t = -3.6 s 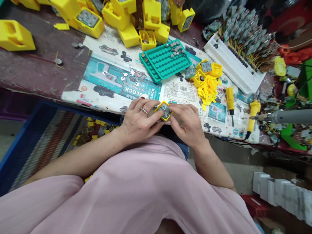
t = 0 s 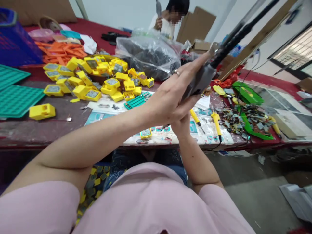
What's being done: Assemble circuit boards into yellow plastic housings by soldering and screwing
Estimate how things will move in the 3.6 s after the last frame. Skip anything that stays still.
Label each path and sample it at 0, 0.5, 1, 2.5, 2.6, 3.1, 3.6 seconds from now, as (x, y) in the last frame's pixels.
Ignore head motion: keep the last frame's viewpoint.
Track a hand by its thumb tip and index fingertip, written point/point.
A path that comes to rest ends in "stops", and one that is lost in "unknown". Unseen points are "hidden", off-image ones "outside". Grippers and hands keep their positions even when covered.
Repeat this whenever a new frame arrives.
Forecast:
gray electric screwdriver: (200, 81) (189, 88) (178, 94) (185, 94) (186, 97) (192, 105) (191, 105)

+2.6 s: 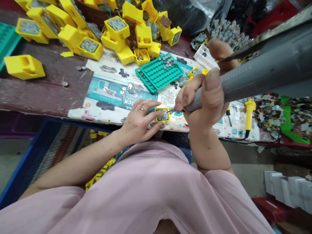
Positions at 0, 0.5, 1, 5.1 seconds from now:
yellow plastic housing with circuit board: (162, 115) (164, 115) (164, 115) (171, 124)
gray electric screwdriver: (249, 77) (256, 98) (254, 99) (308, 133)
left hand: (160, 124)/(163, 116) (165, 118)/(161, 119) (166, 119)/(161, 120) (167, 128)/(168, 108)

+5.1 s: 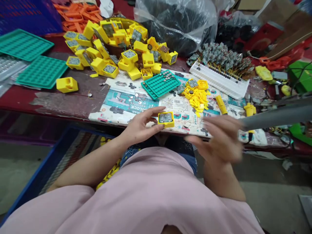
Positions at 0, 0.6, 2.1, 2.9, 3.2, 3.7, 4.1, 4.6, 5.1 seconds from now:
yellow plastic housing with circuit board: (166, 119) (166, 123) (144, 113) (122, 128) hidden hidden hidden hidden hidden
yellow plastic housing with circuit board: (110, 71) (110, 71) (110, 71) (110, 71) (110, 71) (111, 68) (127, 77) (163, 112) (168, 115)
gray electric screwdriver: (275, 117) (266, 107) stops
left hand: (163, 125)/(165, 109) (162, 133)/(164, 113) (137, 111)/(147, 112) (114, 137)/(122, 128) (95, 107)/(104, 100) (117, 76)/(114, 67) (122, 72)/(132, 82) (161, 108)/(167, 115) (163, 109)/(173, 114)
right hand: (194, 127)/(207, 107) (169, 132)/(170, 124) (153, 118)/(149, 105) (139, 136)/(137, 115) (142, 132)/(137, 124) (149, 126)/(143, 120) (155, 119)/(152, 111) (169, 110)/(164, 111) (175, 110)/(168, 114)

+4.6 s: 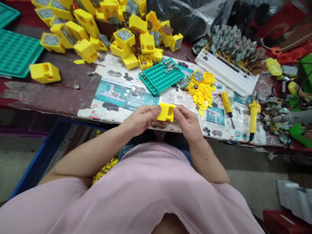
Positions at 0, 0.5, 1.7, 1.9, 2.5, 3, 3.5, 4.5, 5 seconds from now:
yellow plastic housing with circuit board: (166, 112) (172, 115) (168, 112) (168, 112) (148, 105) (138, 100) (142, 97) (146, 100) (140, 98)
left hand: (165, 109)/(170, 115) (165, 107)/(176, 113) (169, 126)/(167, 94) (166, 125)/(167, 94) (150, 106)/(155, 95) (137, 94)/(146, 91) (139, 93)/(145, 90) (147, 101)/(149, 96) (146, 100)/(145, 93)
right hand: (173, 110)/(166, 110) (179, 110)/(171, 113) (174, 120)/(170, 108) (173, 119)/(170, 108) (176, 81)/(173, 81) (168, 73)/(167, 73) (152, 92)/(149, 92) (172, 72)/(170, 73) (167, 67)/(166, 69)

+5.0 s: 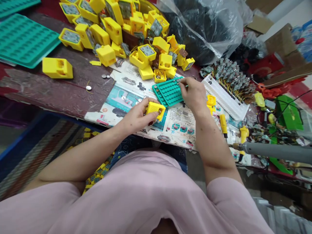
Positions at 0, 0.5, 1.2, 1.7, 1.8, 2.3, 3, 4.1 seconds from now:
yellow plastic housing with circuit board: (156, 111) (163, 114) (161, 113) (155, 111) (155, 111) (164, 117) (178, 127) hidden
silver button battery: (178, 82) (172, 114) hidden hidden hidden hidden hidden hidden
silver button battery: hidden hidden hidden hidden (172, 80) (171, 120) hidden hidden
left hand: (161, 115)/(158, 106) (168, 118)/(165, 110) (167, 117)/(164, 108) (161, 115)/(158, 105) (162, 114)/(158, 105) (172, 120)/(168, 113) (182, 128)/(177, 120) unknown
right hand: (180, 85)/(178, 86) (173, 116)/(171, 114) (178, 105)/(170, 104) (174, 78)/(175, 81) (172, 82)/(173, 85) (175, 123)/(174, 122) (186, 129)/(182, 128) (203, 131)/(202, 131)

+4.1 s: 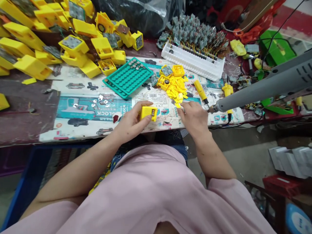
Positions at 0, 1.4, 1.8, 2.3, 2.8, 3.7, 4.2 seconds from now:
small yellow battery cover: (178, 105) hidden hidden hidden (149, 108) stops
right hand: (178, 107)/(179, 107) (154, 114)/(151, 110) (159, 110)/(155, 109) (158, 112)/(154, 111) (152, 113)/(151, 112) (148, 112)/(148, 109) (147, 115)/(146, 102)

